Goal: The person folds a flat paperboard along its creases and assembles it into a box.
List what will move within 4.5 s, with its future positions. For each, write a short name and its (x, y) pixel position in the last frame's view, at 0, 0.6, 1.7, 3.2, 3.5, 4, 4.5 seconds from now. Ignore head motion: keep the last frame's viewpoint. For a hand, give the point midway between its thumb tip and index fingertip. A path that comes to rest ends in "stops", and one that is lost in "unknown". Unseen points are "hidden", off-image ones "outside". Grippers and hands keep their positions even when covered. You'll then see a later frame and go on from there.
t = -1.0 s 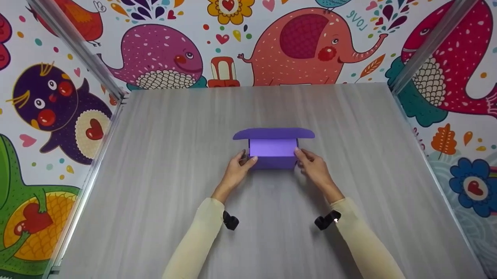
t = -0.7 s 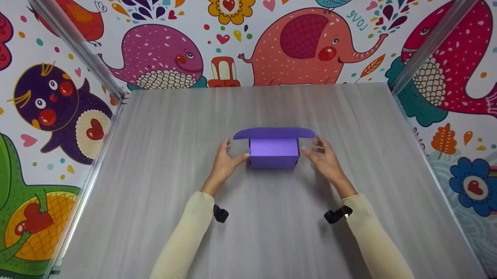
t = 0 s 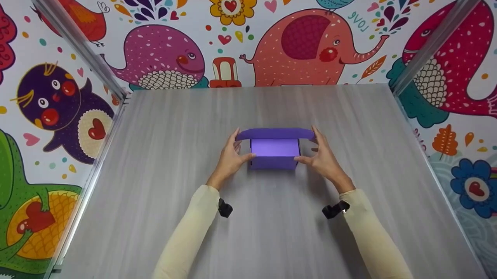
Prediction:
left hand: (247, 145) (250, 150) (255, 155) (252, 155) (252, 154) (255, 151) (254, 150)

